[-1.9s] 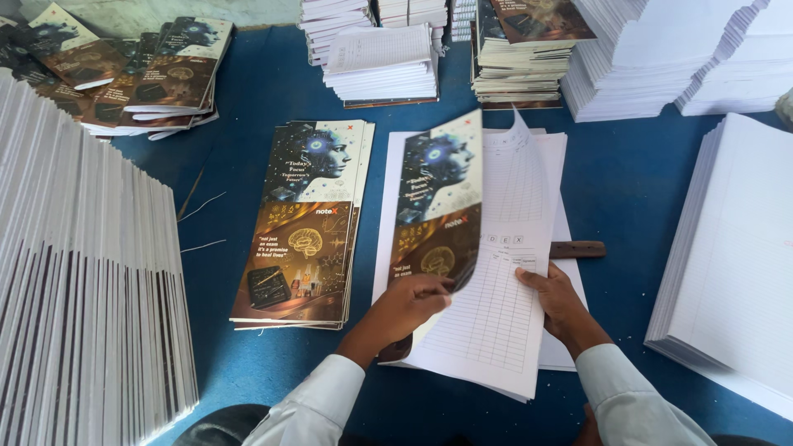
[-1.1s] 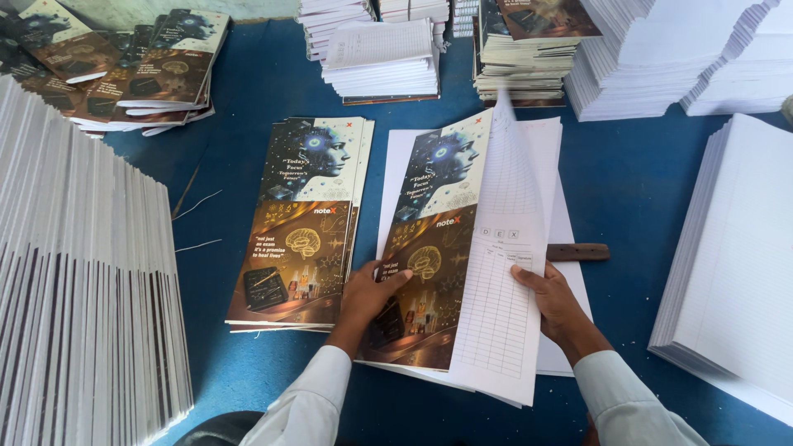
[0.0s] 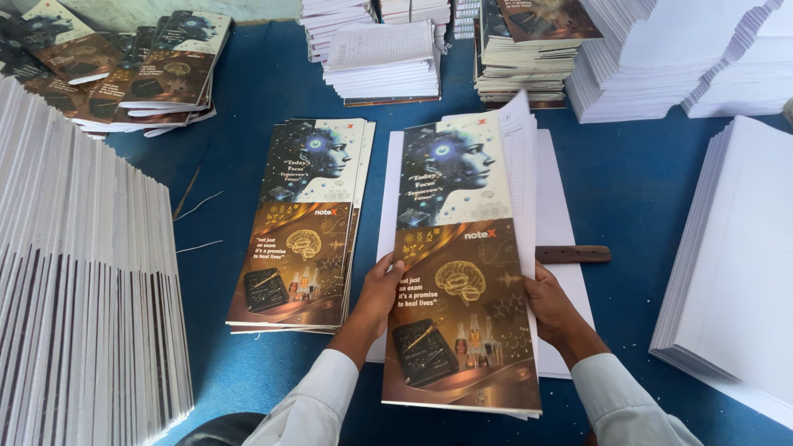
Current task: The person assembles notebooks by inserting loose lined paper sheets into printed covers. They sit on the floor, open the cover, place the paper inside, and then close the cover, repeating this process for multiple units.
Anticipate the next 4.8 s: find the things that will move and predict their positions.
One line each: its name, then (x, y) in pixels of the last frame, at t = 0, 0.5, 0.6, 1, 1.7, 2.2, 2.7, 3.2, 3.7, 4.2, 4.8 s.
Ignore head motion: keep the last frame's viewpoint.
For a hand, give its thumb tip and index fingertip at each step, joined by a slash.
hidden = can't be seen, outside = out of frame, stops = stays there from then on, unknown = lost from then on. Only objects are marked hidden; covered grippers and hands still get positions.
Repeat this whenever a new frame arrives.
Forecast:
notebook with printed brown and white cover: (460, 254) (465, 245) (458, 242) (456, 241) (458, 241) (457, 238) (455, 238) (455, 239) (456, 240) (455, 245) (451, 256)
left hand: (402, 261)/(407, 253) (397, 258)/(410, 247) (392, 259)/(401, 242) (383, 243)/(393, 240) (383, 242)/(394, 239) (382, 242)/(395, 240) (380, 243)/(397, 240) (381, 243)/(393, 241) (390, 245)/(401, 242) (403, 251)/(403, 241) (402, 261)/(404, 252)
right hand: (510, 273)/(501, 264) (508, 277)/(496, 263) (507, 276)/(494, 263) (501, 280)/(490, 262) (507, 274)/(495, 261) (506, 274)/(494, 260) (502, 278)/(490, 261) (500, 278)/(487, 263) (496, 281)/(487, 268) (498, 277)/(488, 260) (507, 258)/(491, 259)

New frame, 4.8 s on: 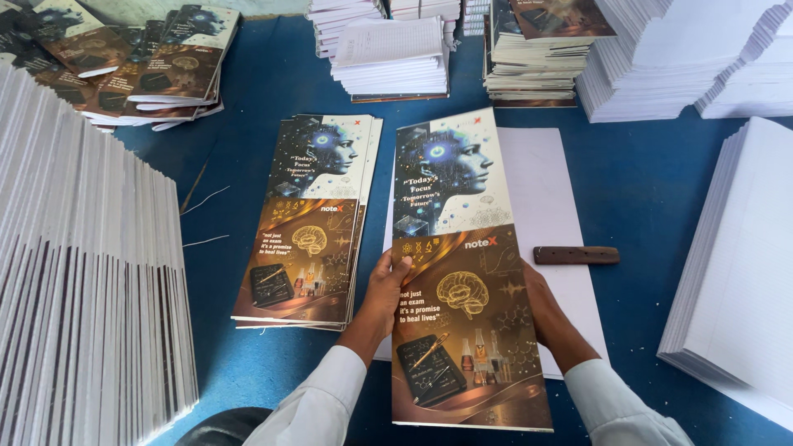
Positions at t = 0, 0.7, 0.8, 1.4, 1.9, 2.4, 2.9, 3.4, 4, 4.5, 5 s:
notebook with printed brown and white cover: (458, 254) (448, 269) (450, 267) (443, 255) (393, 236) (24, 162) outside outside outside outside outside
left hand: (409, 259)/(411, 249) (405, 267)/(405, 266) (406, 266)/(407, 269) (402, 273)/(398, 251) (325, 254)/(327, 224) outside outside outside outside outside outside
right hand: (515, 257)/(499, 258) (483, 291)/(480, 288) (485, 289)/(483, 284) (485, 273)/(475, 269) (504, 294)/(489, 284) (486, 314)/(491, 290) (485, 316)/(491, 290) (483, 322)/(493, 296) (477, 328)/(490, 300) stops

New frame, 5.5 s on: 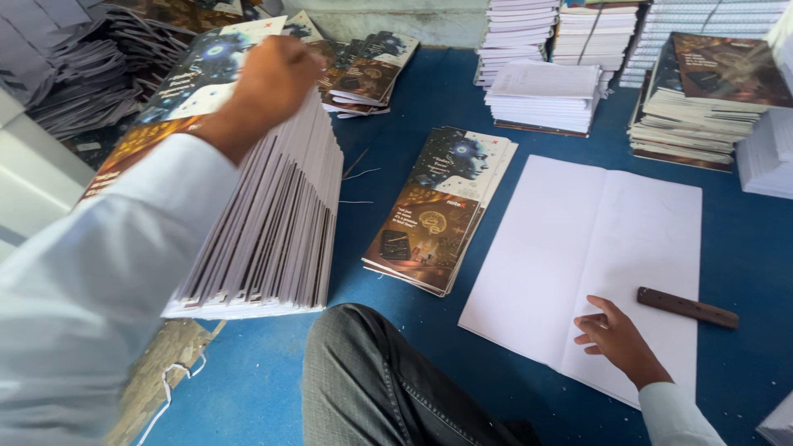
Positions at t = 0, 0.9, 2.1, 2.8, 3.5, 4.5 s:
left hand: (317, 64)/(313, 73) (491, 230)/(489, 229) (500, 276)/(497, 283) (527, 275)/(509, 282) (522, 271)/(480, 257) (506, 280)/(501, 270)
right hand: (579, 319)/(590, 302) (595, 296)/(591, 298) (570, 307)/(578, 302) (536, 305)/(530, 312) (542, 301)/(550, 318) (602, 272)/(593, 281)

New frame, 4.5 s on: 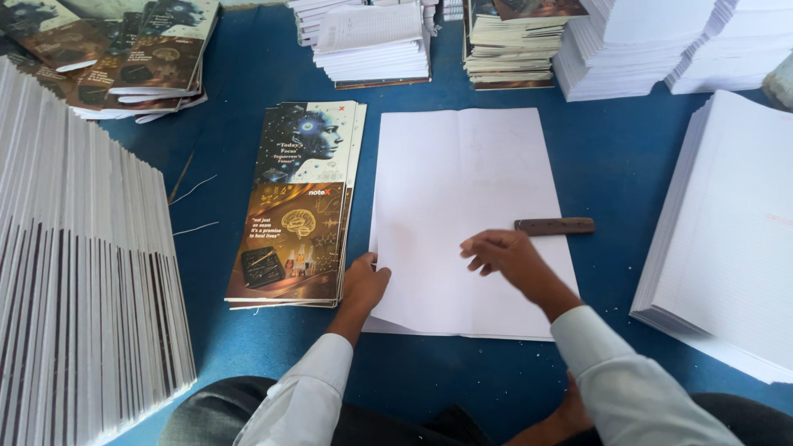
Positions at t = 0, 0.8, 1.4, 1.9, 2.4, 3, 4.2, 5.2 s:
white index sheet: (463, 217) (465, 219) (464, 218) (465, 217) (465, 219) (466, 219) (467, 218) (482, 222)
folded bundle of lined paper: (734, 223) (734, 223) (750, 212) (754, 215) (749, 230) (734, 238) (702, 231) (573, 203)
left hand: (386, 271)/(379, 260) (389, 271)/(377, 258) (387, 272)/(376, 260) (387, 273)/(378, 261) (388, 273)/(379, 261) (387, 272)/(381, 263) (382, 267)/(376, 257) (377, 244)/(381, 229)
right hand: (469, 241)/(465, 251) (605, 231)/(615, 231) (649, 253)/(685, 253) (655, 256)/(681, 258) (655, 286)/(666, 278) (716, 259)/(765, 283) (732, 237)/(738, 228) (596, 199)/(600, 183)

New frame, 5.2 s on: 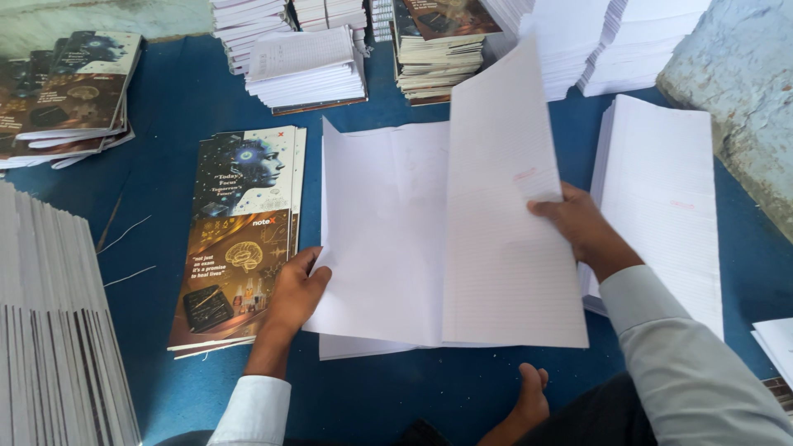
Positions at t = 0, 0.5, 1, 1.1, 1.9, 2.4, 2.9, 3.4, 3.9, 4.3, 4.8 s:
white index sheet: (428, 235) (394, 243) (384, 243) (383, 244) (408, 241) (422, 235) (424, 237) (422, 242) (422, 242) (422, 244) (417, 246)
folded bundle of lined paper: (508, 211) (454, 230) (443, 230) (442, 231) (450, 237) (456, 234) (457, 235) (450, 240) (437, 243) stops
left hand: (326, 269)/(330, 252) (320, 275)/(321, 256) (331, 276)/(334, 253) (336, 277)/(343, 254) (370, 257)/(383, 258) (389, 274)/(386, 271) (368, 262)/(379, 260) (372, 265)/(387, 268) (372, 264)/(386, 266) (376, 266)/(385, 267) (362, 257)/(383, 262)
right hand: (530, 204)/(534, 187) (472, 224)/(476, 209) (458, 225)/(463, 215) (457, 226)/(461, 216) (455, 233)/(460, 224) (453, 236)/(459, 228) (455, 236)/(459, 234) (466, 235)/(459, 247) (468, 244)/(452, 246) (451, 239)/(447, 246) (444, 245)/(447, 252)

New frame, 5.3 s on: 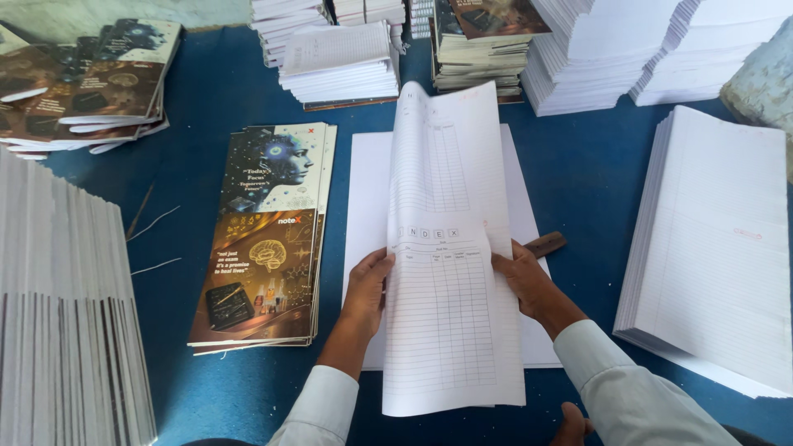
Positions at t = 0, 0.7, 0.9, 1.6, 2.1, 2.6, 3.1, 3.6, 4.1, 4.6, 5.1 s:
white index sheet: (446, 248) (428, 243) (425, 247) (422, 247) (420, 245) (419, 244) (418, 243) (422, 243) (415, 242) (451, 231) (489, 284)
folded bundle of lined paper: (456, 248) (435, 243) (431, 247) (424, 247) (423, 245) (420, 244) (420, 243) (422, 243) (415, 242) (451, 231) (489, 284)
left hand: (393, 256)/(396, 251) (362, 225)/(374, 225) (369, 233)/(371, 217) (358, 222)/(365, 221) (354, 220)/(364, 221) (352, 218)/(362, 220) (350, 219)/(362, 219) (358, 220)/(368, 220) (362, 223)/(371, 220) (383, 232)/(394, 218) (404, 248)/(418, 236)
right hand: (478, 251)/(477, 246) (469, 256)/(457, 248) (465, 258)/(452, 249) (463, 263)/(450, 252) (459, 264)/(448, 255) (456, 270)/(447, 258) (458, 269)/(447, 259) (455, 274)/(448, 260) (453, 275)/(443, 264) (461, 265)/(453, 254) (509, 239)/(484, 235)

